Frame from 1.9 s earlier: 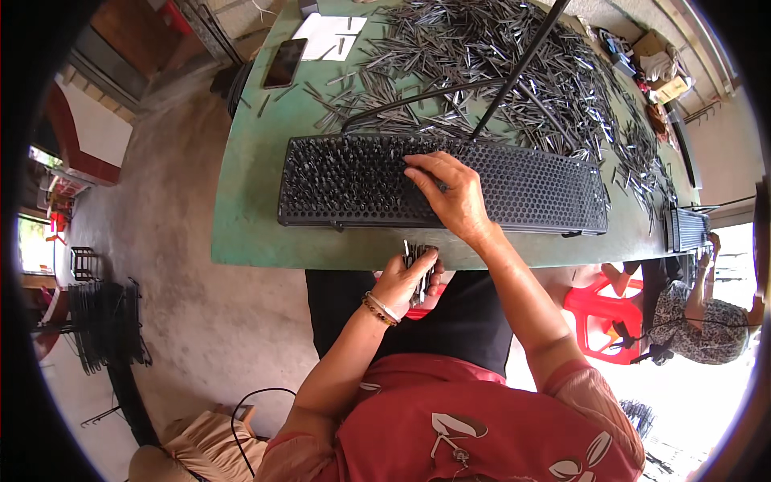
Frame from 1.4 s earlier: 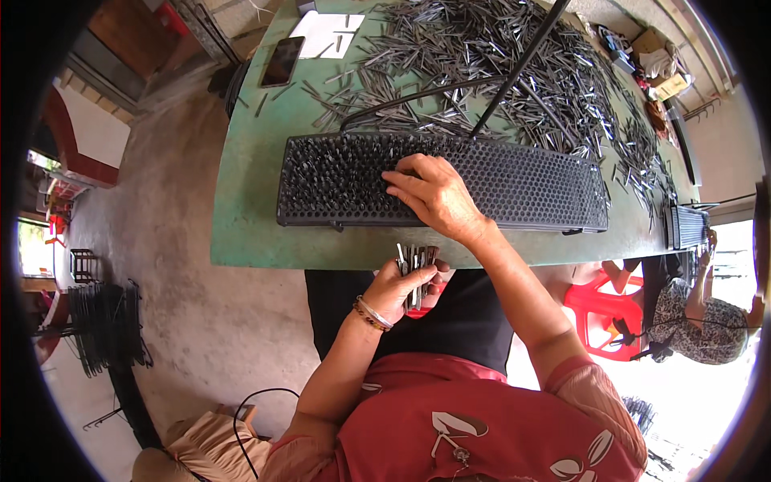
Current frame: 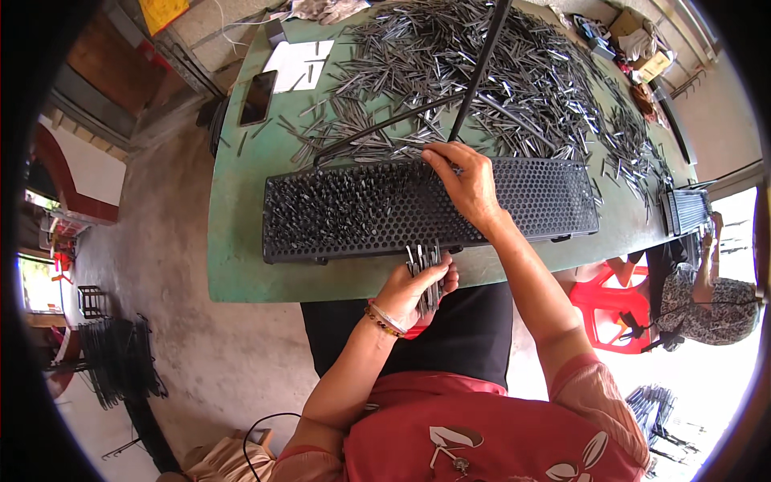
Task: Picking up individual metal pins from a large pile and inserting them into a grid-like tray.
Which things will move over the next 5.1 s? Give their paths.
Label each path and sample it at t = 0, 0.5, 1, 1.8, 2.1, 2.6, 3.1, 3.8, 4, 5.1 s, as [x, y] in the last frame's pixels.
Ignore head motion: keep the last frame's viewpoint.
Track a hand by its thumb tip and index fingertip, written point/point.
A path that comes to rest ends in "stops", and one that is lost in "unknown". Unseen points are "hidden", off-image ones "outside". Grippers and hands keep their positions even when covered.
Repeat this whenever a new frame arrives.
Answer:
right hand: [430, 157]/[431, 147] [427, 201]/[429, 191] [454, 185]/[452, 181] [439, 170]/[439, 155] [439, 172]/[438, 160] [443, 204]/[444, 197] [446, 192]/[443, 195] [432, 166]/[431, 153] [432, 166]/[431, 154] [427, 179]/[424, 165]

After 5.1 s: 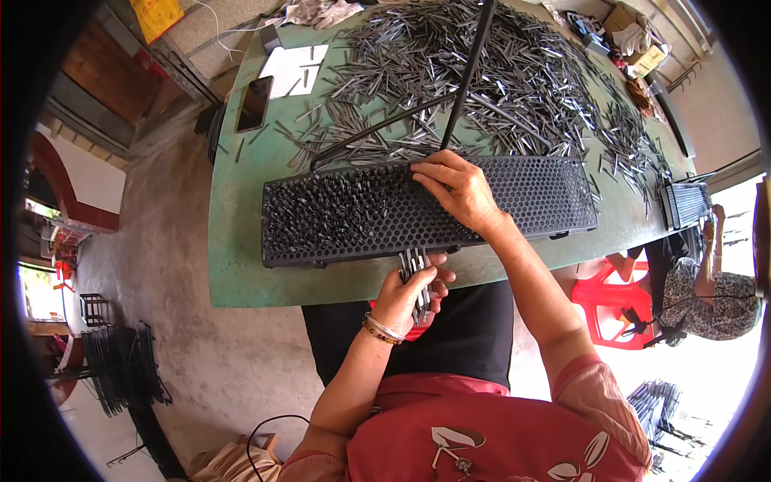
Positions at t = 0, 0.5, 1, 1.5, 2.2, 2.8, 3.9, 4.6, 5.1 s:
right hand: [423, 181]/[419, 167] [421, 243]/[419, 239] [432, 163]/[434, 157] [423, 182]/[423, 171] [425, 185]/[424, 175] [424, 184]/[425, 173] [428, 180]/[430, 169] [417, 188]/[415, 176] [424, 224]/[422, 214]

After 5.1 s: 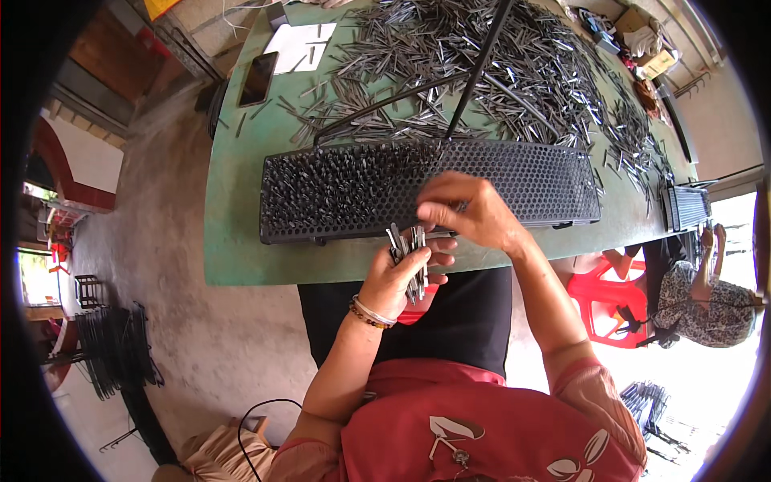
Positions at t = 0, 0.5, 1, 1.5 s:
bundle of metal pins: [411, 257] [399, 260] [401, 255] [391, 248]
left hand: [426, 249]/[436, 232] [419, 241]/[429, 236] [422, 241]/[428, 239] [417, 233]/[420, 227]

